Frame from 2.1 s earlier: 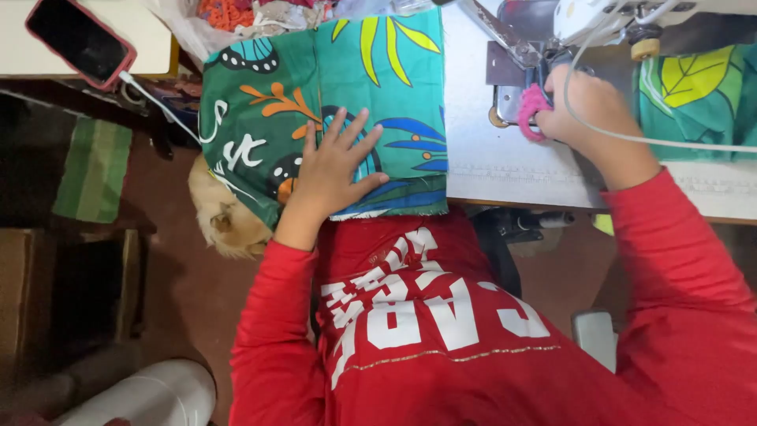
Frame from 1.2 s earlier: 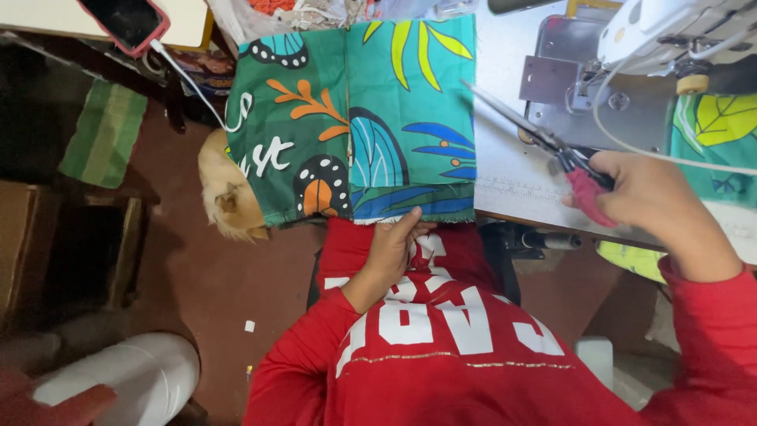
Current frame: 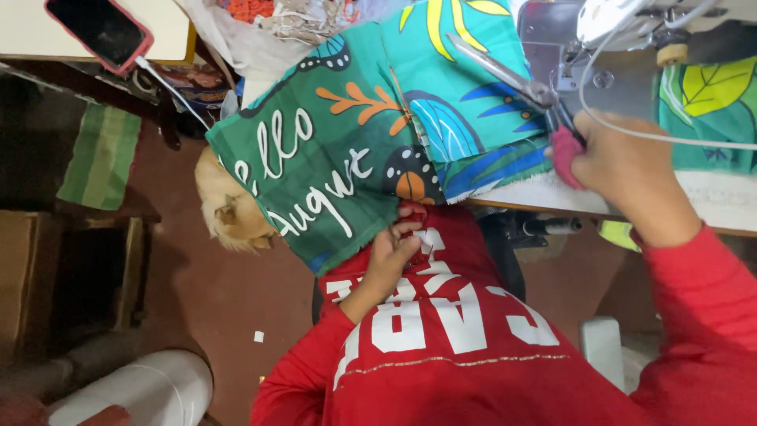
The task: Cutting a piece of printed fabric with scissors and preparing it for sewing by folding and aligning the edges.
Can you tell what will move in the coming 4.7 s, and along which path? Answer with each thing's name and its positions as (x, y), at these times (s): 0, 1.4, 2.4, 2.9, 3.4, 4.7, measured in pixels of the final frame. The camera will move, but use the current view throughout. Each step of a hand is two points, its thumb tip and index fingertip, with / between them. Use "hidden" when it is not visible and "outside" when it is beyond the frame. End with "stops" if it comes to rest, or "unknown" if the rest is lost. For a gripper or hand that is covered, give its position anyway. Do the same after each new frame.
large scissors with pink and black handles: (546, 101) (470, 260) (467, 256) (457, 235) (459, 225) (442, 178)
green "Hello August" printed fabric: (310, 166) (314, 182) (300, 185) (298, 179) (294, 176) (280, 180)
left hand: (415, 237)/(405, 210) (430, 193)/(426, 206) (426, 193)/(427, 203) (435, 203)/(438, 202) (429, 204)/(422, 190) (437, 207)/(432, 193)
right hand: (564, 136)/(591, 158) (465, 325)/(471, 291) (466, 300)/(487, 311) (454, 276)/(479, 285) (458, 267)/(480, 276) (448, 206)/(472, 223)

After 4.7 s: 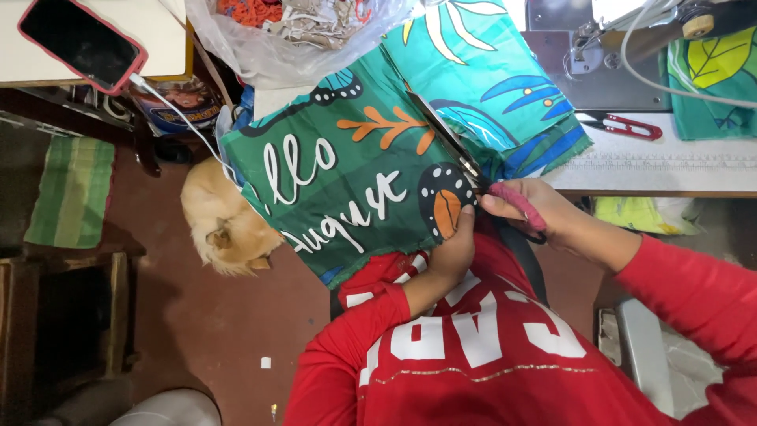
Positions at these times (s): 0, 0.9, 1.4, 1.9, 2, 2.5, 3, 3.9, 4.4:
large scissors with pink and black handles: (471, 170) (455, 150) (444, 135) (442, 134) (438, 130) (440, 135) (442, 135) (686, 138) (662, 116)
green "Hello August" printed fabric: (329, 183) (331, 190) (333, 192) (342, 194) (343, 197) (344, 198) (350, 198) (325, 189) (317, 186)
left hand: (472, 200)/(463, 186) (467, 203)/(475, 193) (473, 216)/(452, 187) (481, 225)/(466, 199) (489, 229)/(485, 209) (491, 230)/(483, 212) (504, 234)/(496, 222) (426, 245)/(423, 268) (389, 252)/(391, 277)
right hand: (481, 198)/(507, 212) (455, 177)/(482, 191) (448, 153)/(481, 176) (444, 162)/(480, 180) (439, 154)/(475, 172) (436, 158)/(475, 172) (442, 154)/(465, 177) (683, 177)/(710, 191) (633, 160)/(681, 150)

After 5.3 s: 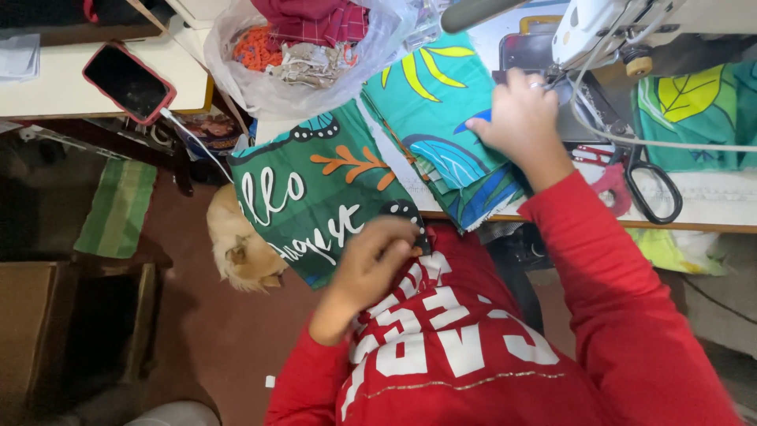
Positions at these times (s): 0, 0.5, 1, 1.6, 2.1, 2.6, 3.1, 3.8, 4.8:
green "Hello August" printed fabric: (315, 199) (322, 196) (329, 181) (340, 176) (360, 176) (348, 174) (361, 163) (385, 155) (385, 155)
folded teal leaf-print fabric: (447, 128) (478, 155) (497, 138) (504, 121) (574, 150) (505, 174) (563, 159) (579, 171) (508, 260)
left hand: (404, 241)/(415, 237) (407, 183)/(387, 146) (402, 127)/(438, 114) (437, 126)/(446, 134) (398, 102)/(413, 88) (425, 176)/(444, 153) (458, 156)/(435, 120) (492, 234)/(502, 188) (448, 262)/(457, 247)
right hand: (465, 118)/(504, 93) (512, 142)/(512, 115) (535, 142)/(575, 59) (533, 132)/(625, 46) (610, 155)/(669, 84) (540, 182)/(545, 126) (599, 168)/(614, 137) (609, 186)/(617, 130) (551, 282)/(519, 236)

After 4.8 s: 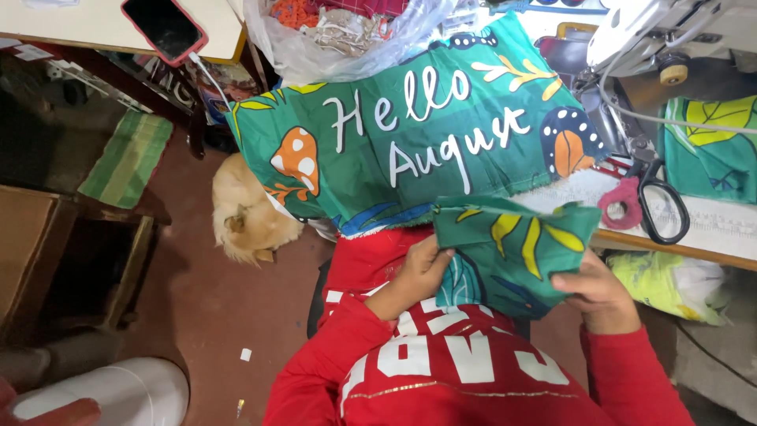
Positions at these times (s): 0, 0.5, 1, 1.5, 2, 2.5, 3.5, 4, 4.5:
green "Hello August" printed fabric: (408, 133) (408, 133) (408, 133) (409, 141) (413, 147) (352, 141) (252, 84) (356, 121) (380, 134)
folded teal leaf-print fabric: (511, 254) (495, 252) (508, 285) (500, 286) (498, 290) (492, 296) (467, 186) (521, 172) (537, 181)
left hand: (450, 249)/(461, 237) (435, 251)/(444, 246) (420, 229)/(437, 208) (436, 204)/(427, 167) (475, 204)/(477, 158) (387, 98)/(394, 99) outside (157, 17)/(148, 41) (387, 137)/(365, 107)
right hand: (551, 282)/(525, 234) (519, 257)/(518, 235) (526, 255)/(519, 239) (525, 252)/(510, 239) (510, 269)/(507, 249) (498, 273)/(491, 260) (468, 119)/(459, 119) (536, 130)/(535, 120) (584, 147)/(570, 135)

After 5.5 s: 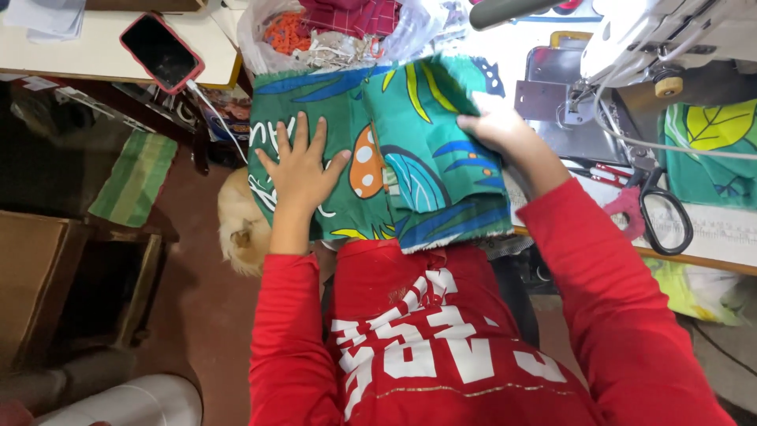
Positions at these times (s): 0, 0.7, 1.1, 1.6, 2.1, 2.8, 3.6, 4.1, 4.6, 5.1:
green "Hello August" printed fabric: (337, 154) (337, 154) (337, 154) (337, 154) (337, 154) (337, 154) (337, 154) (337, 154) (337, 154) (337, 125)
folded teal leaf-print fabric: (438, 154) (439, 188) (428, 192) (425, 189) (438, 178) (463, 164) (447, 159) (455, 165) stops
left hand: (346, 151)/(322, 121) (416, 112)/(418, 101) (394, 102)/(395, 112) (393, 101)/(393, 114) (423, 102)/(417, 96) (452, 88)/(457, 71) (432, 85)/(440, 68) (442, 101)/(448, 81) (448, 85)/(453, 72) (457, 78)/(462, 71)
right hand: (454, 120)/(457, 114) (469, 161)/(474, 136) (484, 166)/(492, 163) (465, 187)/(470, 134) (502, 206)/(490, 178) (516, 161)/(502, 184) (508, 186)/(507, 189) (517, 192)/(515, 191) (481, 90)/(493, 68) (482, 83)/(491, 76)

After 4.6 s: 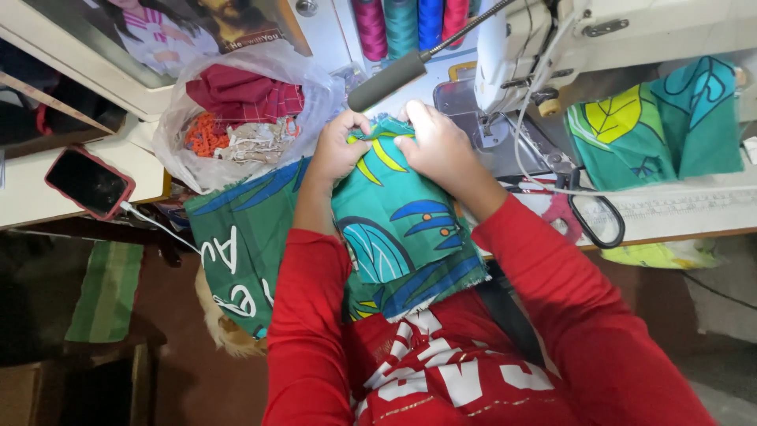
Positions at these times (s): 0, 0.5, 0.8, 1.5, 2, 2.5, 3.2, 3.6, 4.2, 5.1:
green "Hello August" printed fabric: (270, 237) (267, 226) (267, 226) (268, 226) (267, 227) (269, 227) (303, 240) (270, 251) (311, 239) (268, 241)
left hand: (369, 143)/(370, 131) (374, 137)/(375, 131) (374, 136)/(378, 130) (378, 136)/(376, 130) (380, 136)/(375, 132) (379, 133)/(375, 122) (277, 178)/(282, 161) (317, 169)/(301, 157) (296, 159)/(293, 136) (344, 163)/(336, 145)
right hand: (399, 142)/(404, 119) (397, 137)/(401, 131) (389, 146)/(393, 129) (402, 131)/(401, 120) (386, 144)/(393, 129) (404, 121)/(407, 118) (412, 114)/(409, 107) stops

